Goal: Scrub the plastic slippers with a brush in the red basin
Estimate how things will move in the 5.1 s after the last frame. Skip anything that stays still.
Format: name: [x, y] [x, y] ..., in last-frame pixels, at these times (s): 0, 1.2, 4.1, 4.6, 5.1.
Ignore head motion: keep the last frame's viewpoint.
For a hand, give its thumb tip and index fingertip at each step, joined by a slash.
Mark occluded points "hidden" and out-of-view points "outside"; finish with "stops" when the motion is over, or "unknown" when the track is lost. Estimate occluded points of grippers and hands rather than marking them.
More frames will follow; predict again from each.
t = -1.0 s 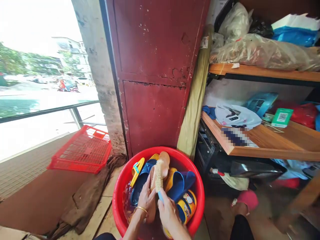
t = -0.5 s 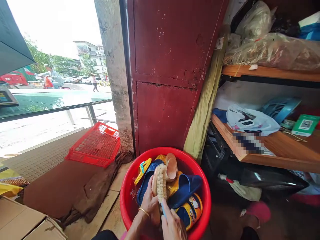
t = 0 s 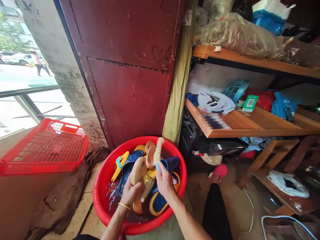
scrub brush with blue handle: [158, 155] [147, 171] [145, 192] [132, 193] [142, 191]
beige flip-flop: [138, 183] [134, 184] [129, 174] [130, 177] [130, 181]
left hand: [143, 182]/[137, 169] [131, 182]/[131, 172] [124, 175]/[125, 173] unknown
right hand: [156, 173]/[154, 164] [154, 191]/[147, 182] [162, 215]/[154, 202] [154, 218]/[146, 203] [160, 214]/[153, 200]

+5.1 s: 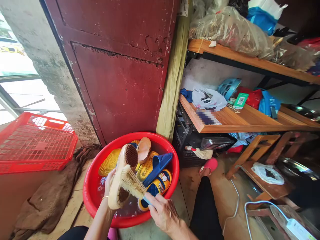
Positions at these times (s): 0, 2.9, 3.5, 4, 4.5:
scrub brush with blue handle: [135, 185] [148, 155] [150, 155] [150, 156] [144, 154]
beige flip-flop: [122, 176] [147, 166] stops
dark blue slide slipper: [158, 168] [133, 152] [138, 156] [139, 157] [135, 161]
left hand: [119, 169]/[122, 171] [133, 165]/[134, 155] [141, 169]/[136, 161] [140, 173]/[136, 161] [133, 176]/[133, 165]
right hand: [152, 206]/[145, 193] [156, 175]/[154, 163] [155, 168]/[154, 162] [154, 168]/[152, 162] [155, 167]/[151, 161]

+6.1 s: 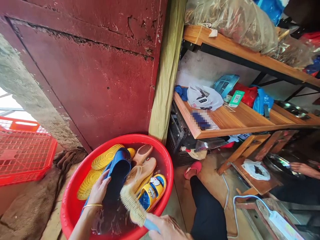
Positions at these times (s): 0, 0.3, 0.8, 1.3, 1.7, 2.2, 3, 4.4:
scrub brush with blue handle: hidden [146, 193] [143, 176] [137, 173] [137, 168] [150, 163] [160, 161] [156, 162]
dark blue slide slipper: [117, 175] [116, 175] [124, 172] [119, 170] [120, 175] [115, 178] stops
left hand: [111, 178]/[111, 172] [105, 178]/[103, 172] [124, 187]/[120, 176] [119, 188]/[116, 177] [120, 188]/[118, 180] [136, 192]/[132, 184] [124, 189]/[125, 183] [137, 197]/[138, 185]

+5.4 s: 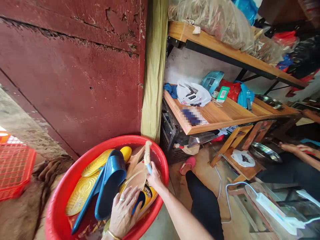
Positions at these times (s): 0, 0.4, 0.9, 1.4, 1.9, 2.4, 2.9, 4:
scrub brush with blue handle: [147, 157] [150, 160] [149, 155] [149, 164] [132, 197] [126, 203] hidden [148, 158]
beige flip-flop: [135, 181] [136, 183] [134, 184] [121, 175] [105, 171] [114, 172] [128, 177] [129, 180]
left hand: [138, 202]/[142, 192] [123, 185]/[128, 184] [126, 188]/[132, 180] [114, 182]/[115, 173] [104, 181]/[97, 173] [109, 182]/[106, 172] [124, 185]/[122, 174] [124, 186]/[122, 182]
right hand: [147, 174]/[150, 163] [148, 176]/[147, 173] [146, 174]/[146, 165] [154, 184]/[152, 178] [144, 218]/[140, 210] [139, 224]/[136, 212] [134, 183]/[131, 180] [153, 175]/[151, 165]

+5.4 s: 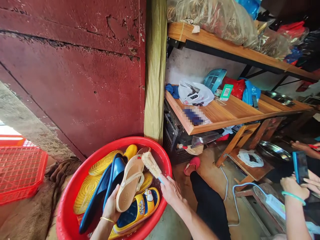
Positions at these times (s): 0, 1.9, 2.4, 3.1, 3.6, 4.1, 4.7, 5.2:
scrub brush with blue handle: [153, 167] [159, 172] [158, 172] [159, 169] [154, 164] [146, 176] [134, 195] [135, 195]
yellow and blue cartoon slipper: [145, 181] [145, 181] [143, 183] [139, 187] [132, 179] [119, 174] [122, 170] [107, 177]
right hand: [162, 186]/[158, 176] [169, 194]/[165, 181] [169, 194]/[165, 181] [165, 192]/[162, 179] [162, 182]/[159, 171] unknown

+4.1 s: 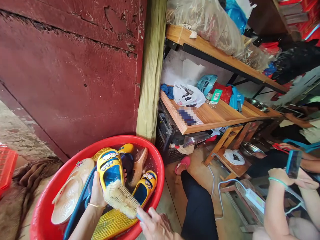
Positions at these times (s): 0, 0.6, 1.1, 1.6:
scrub brush with blue handle: [140, 175] [127, 195] [128, 195] [152, 180]
yellow and blue cartoon slipper: [110, 173] [114, 169] [97, 177] [78, 186]

